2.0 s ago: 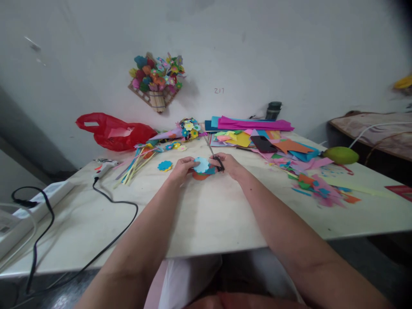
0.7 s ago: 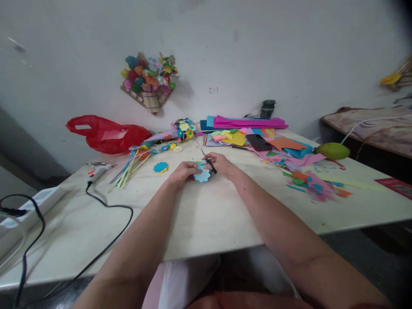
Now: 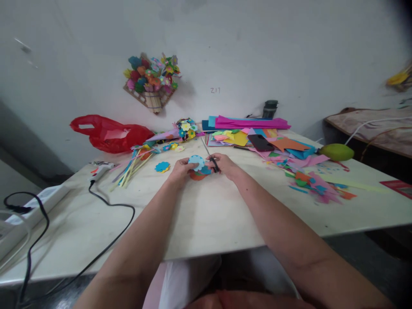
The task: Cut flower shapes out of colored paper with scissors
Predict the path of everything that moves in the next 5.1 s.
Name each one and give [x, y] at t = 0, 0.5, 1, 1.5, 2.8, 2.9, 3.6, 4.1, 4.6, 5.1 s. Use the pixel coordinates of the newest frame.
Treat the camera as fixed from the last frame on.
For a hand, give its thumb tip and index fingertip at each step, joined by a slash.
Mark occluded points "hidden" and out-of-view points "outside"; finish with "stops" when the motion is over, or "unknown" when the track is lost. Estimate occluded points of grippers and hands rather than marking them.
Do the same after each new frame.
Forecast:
black-handled scissors: [210, 157] [208, 161] [207, 164] stops
right hand: [205, 164]/[207, 160] [206, 164]/[211, 169] [206, 167]/[210, 172] stops

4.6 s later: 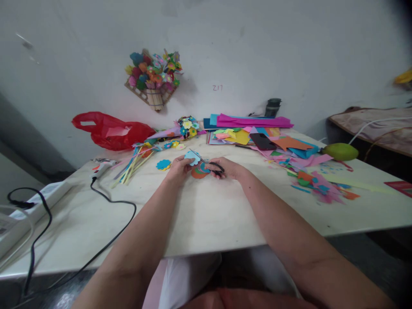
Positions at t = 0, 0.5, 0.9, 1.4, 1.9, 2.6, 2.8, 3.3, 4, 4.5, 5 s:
black-handled scissors: [205, 162] [206, 162] [206, 162] [206, 162] [206, 161] [205, 161] [205, 161] [206, 162] [209, 159] [211, 155] [212, 154]
light blue paper flower: [192, 158] [193, 158] [196, 160] [198, 162] [198, 161] [198, 161] [197, 161] [196, 161] [197, 162] [204, 168] [202, 163]
left hand: [195, 159]/[195, 157] [195, 160]/[196, 157] [197, 160]/[197, 158] [198, 160]/[194, 161] [198, 160]/[195, 160] [198, 160]/[194, 161] [198, 160]/[193, 161] [198, 161]/[195, 160] [198, 162]/[194, 163] [205, 169]/[203, 168] [202, 165]/[201, 164]
right hand: [205, 166]/[209, 170] [205, 166]/[209, 170] [205, 165]/[209, 169] [205, 164]/[208, 170] [204, 165]/[207, 169] [203, 165]/[206, 169] [203, 165]/[207, 169] [204, 165]/[208, 169] [205, 164]/[209, 166] [207, 163]/[208, 155] [208, 162]/[208, 155]

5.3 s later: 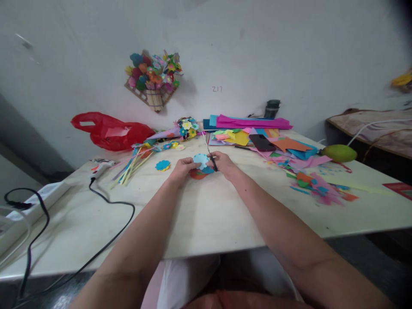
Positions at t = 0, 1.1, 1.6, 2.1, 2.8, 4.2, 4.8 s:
black-handled scissors: [210, 155] [207, 158] [205, 161] stops
light blue paper flower: [201, 161] [192, 153] stops
left hand: [201, 165]/[197, 166] [192, 156]/[192, 156] stops
right hand: [205, 164]/[207, 157] [205, 159]/[205, 164] [202, 163]/[204, 169] stops

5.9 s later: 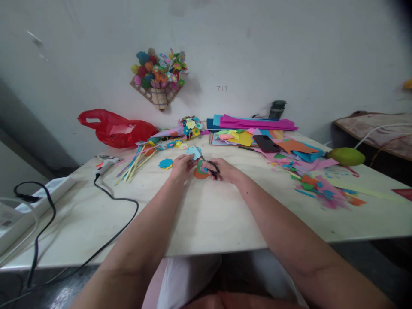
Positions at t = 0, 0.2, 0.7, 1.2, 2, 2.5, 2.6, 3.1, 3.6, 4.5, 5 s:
light blue paper flower: [194, 153] [194, 153] [194, 153] [194, 152] [195, 155] [195, 155] [195, 155] [197, 156] [199, 157] stops
left hand: [194, 155]/[192, 155] [194, 155]/[192, 155] [195, 155]/[192, 156] [195, 155]/[192, 155] [195, 157]/[195, 155] [195, 158]/[195, 155] [195, 158]/[195, 155] [196, 157]/[196, 156] [199, 159]/[199, 156] [202, 159]/[199, 160] [202, 158]/[198, 160]

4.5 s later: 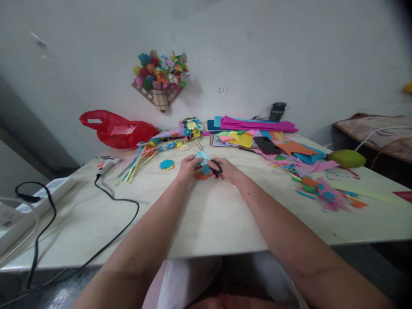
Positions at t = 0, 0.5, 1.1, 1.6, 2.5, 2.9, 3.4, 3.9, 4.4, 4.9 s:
light blue paper flower: [203, 158] [202, 158] [202, 158] [201, 158] [209, 169] [206, 164] [201, 157] [197, 154] stops
left hand: [203, 160]/[200, 161] [203, 160]/[199, 161] [203, 160]/[199, 161] [201, 159]/[196, 162] [209, 171]/[207, 170] [206, 165]/[202, 165] [202, 159]/[197, 162] [197, 155]/[192, 159] stops
right hand: [206, 161]/[209, 167] [206, 161]/[209, 167] [205, 162]/[208, 168] [204, 164]/[208, 168] [212, 164]/[211, 157] [211, 166]/[211, 158] [207, 164]/[210, 162] [207, 162]/[209, 167] stops

